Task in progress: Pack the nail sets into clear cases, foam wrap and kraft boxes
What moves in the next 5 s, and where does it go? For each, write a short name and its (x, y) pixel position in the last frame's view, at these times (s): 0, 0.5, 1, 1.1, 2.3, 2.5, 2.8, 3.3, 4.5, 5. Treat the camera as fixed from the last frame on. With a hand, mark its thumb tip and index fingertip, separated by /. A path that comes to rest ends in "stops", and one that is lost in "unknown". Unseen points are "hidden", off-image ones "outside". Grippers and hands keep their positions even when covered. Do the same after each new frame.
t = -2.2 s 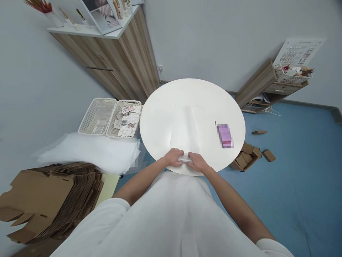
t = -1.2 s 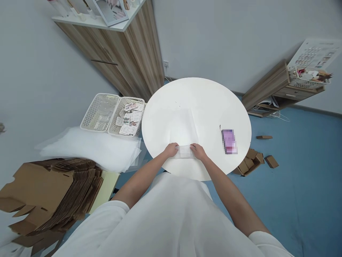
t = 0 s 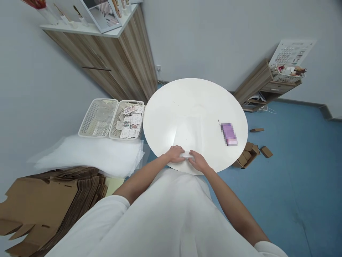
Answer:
white foam wrap around a nail case: (187, 143) (186, 140) (186, 143) (188, 144) (183, 143) (183, 142) (184, 142) (187, 142) (183, 140) (181, 139)
left hand: (185, 158)/(186, 154) (179, 147)/(177, 147) (176, 146)/(174, 147) (176, 145)/(174, 142) (178, 147)/(177, 145) (174, 142)/(172, 144) (172, 142)/(172, 139) (183, 156)/(188, 147) (180, 159)/(187, 150) (176, 156)/(176, 146)
right hand: (190, 158)/(189, 154) (195, 148)/(194, 146) (200, 147)/(199, 144) (204, 148)/(205, 143) (190, 147)/(190, 146) (193, 144)/(193, 142) (199, 144)/(200, 141) (196, 148)/(205, 147) (193, 147)/(192, 143) (186, 151)/(187, 143)

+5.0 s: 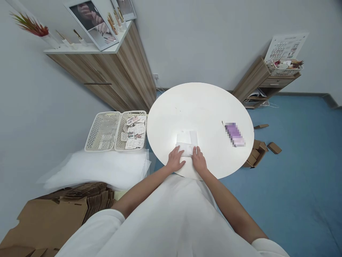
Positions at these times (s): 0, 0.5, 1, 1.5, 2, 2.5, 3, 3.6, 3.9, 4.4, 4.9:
white foam wrap around a nail case: (186, 145) (184, 146) (186, 145) (187, 143) (187, 143) (186, 147) (188, 150) (187, 147) (187, 148) (186, 148) (171, 140)
left hand: (184, 162)/(183, 152) (178, 153)/(173, 151) (183, 153)/(181, 154) (188, 158)/(189, 157) (187, 156)/(189, 150) (187, 160)/(187, 151) (184, 154)/(184, 151) (183, 150)/(182, 148) (181, 152)/(178, 148) (182, 152)/(178, 149) (168, 147)/(165, 142)
right hand: (193, 156)/(193, 147) (190, 157)/(191, 148) (192, 154)/(189, 149) (190, 151)/(190, 151) (193, 155)/(190, 149) (190, 164)/(187, 154) (190, 150)/(191, 154) (192, 153)/(191, 148) (197, 154)/(196, 147) (194, 150)/(194, 148) (176, 143)/(177, 141)

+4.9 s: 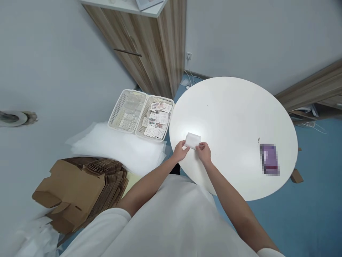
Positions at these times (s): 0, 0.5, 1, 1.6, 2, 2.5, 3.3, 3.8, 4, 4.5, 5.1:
white foam wrap around a nail case: (193, 141) (182, 126) stops
kraft cardboard mailer box: (71, 193) (71, 193) (71, 193) (71, 193) (71, 193) (71, 193) (71, 193) (77, 192) (77, 191) (63, 196) (51, 198)
left hand: (189, 147)/(186, 141) (181, 138)/(176, 128) (181, 138)/(176, 126) (180, 138)/(177, 127) (179, 138)/(174, 129) (186, 154)/(181, 146) (134, 186)/(131, 175) (97, 208)/(92, 201) (99, 207)/(94, 200) (88, 206)/(96, 201) (75, 217)/(83, 206)
right hand: (198, 147)/(199, 144) (186, 135)/(188, 128) (183, 135)/(187, 128) (183, 136)/(188, 128) (190, 143)/(193, 138) (207, 157)/(205, 152) (156, 179)/(151, 168) (102, 179)/(92, 172) (102, 171)/(100, 169) (83, 191)/(88, 182) (66, 193)/(76, 172)

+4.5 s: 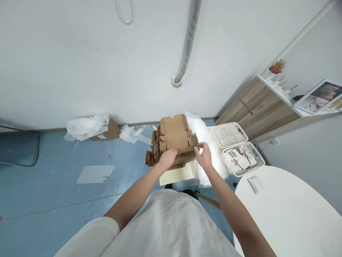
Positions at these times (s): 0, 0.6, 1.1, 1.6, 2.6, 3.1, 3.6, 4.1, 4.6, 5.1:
kraft cardboard mailer box: (176, 136) (179, 132) (180, 132) (201, 131) (296, 251) outside (280, 250) (285, 253) (281, 248) (270, 239)
left hand: (176, 154)/(176, 156) (174, 152)/(178, 152) (171, 154)/(167, 141) (178, 155)/(170, 137) (260, 220)/(261, 218) (269, 244)/(270, 225) (258, 247)/(270, 246) (258, 239)/(281, 235) (259, 242)/(279, 240) (248, 216)/(248, 208)
right hand: (196, 148)/(197, 146) (199, 143)/(201, 136) (196, 141)/(196, 138) (216, 142)/(216, 140) outside outside outside outside outside outside/(281, 252)

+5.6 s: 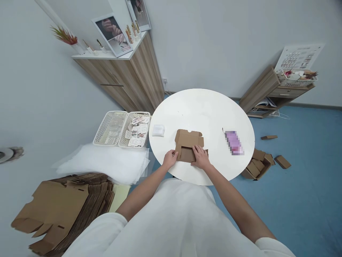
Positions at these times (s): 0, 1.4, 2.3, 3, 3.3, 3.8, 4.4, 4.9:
kraft cardboard mailer box: (189, 147) (188, 150) (189, 149) (197, 144) (198, 140) stops
left hand: (178, 153)/(177, 153) (182, 167)/(179, 146) (179, 165)/(177, 155) (189, 159)/(186, 149) (190, 157)/(186, 147) (190, 156)/(184, 146) (158, 137)/(153, 133) (158, 134)/(155, 129)
right hand: (192, 164)/(192, 147) (205, 160)/(212, 153) (199, 161)/(201, 158) (208, 155)/(207, 154) (210, 151)/(207, 151) (212, 150)/(212, 148) (171, 138)/(172, 138) (161, 132)/(165, 130)

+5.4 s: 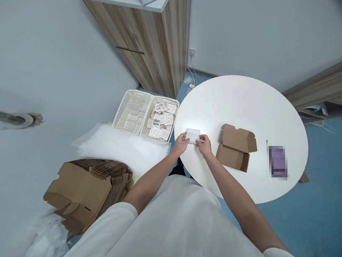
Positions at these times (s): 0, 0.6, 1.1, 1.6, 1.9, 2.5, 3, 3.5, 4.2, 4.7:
white foam wrap around a nail case: (193, 136) (233, 155) (228, 156) (226, 158) (226, 158) (226, 158) hidden hidden hidden hidden
kraft cardboard mailer box: (236, 148) (236, 148) (236, 148) (236, 148) (235, 152) (234, 161) (234, 168) (228, 162) (232, 165) (235, 164)
left hand: (188, 139)/(186, 133) (230, 161)/(226, 149) (226, 165)/(224, 160) (220, 148)/(213, 143) (222, 136)/(219, 138) (213, 150)/(221, 152) (220, 160)/(217, 161) (215, 164)/(209, 158) (217, 177)/(220, 161) (220, 159)/(220, 152)
right hand: (196, 141)/(199, 137) (238, 161)/(239, 157) (234, 163)/(232, 161) (256, 159)/(251, 153) (261, 151)/(248, 146) (265, 166)/(247, 157) (262, 175)/(248, 167) (242, 172)/(242, 168) (239, 181)/(244, 169) (258, 169)/(247, 169)

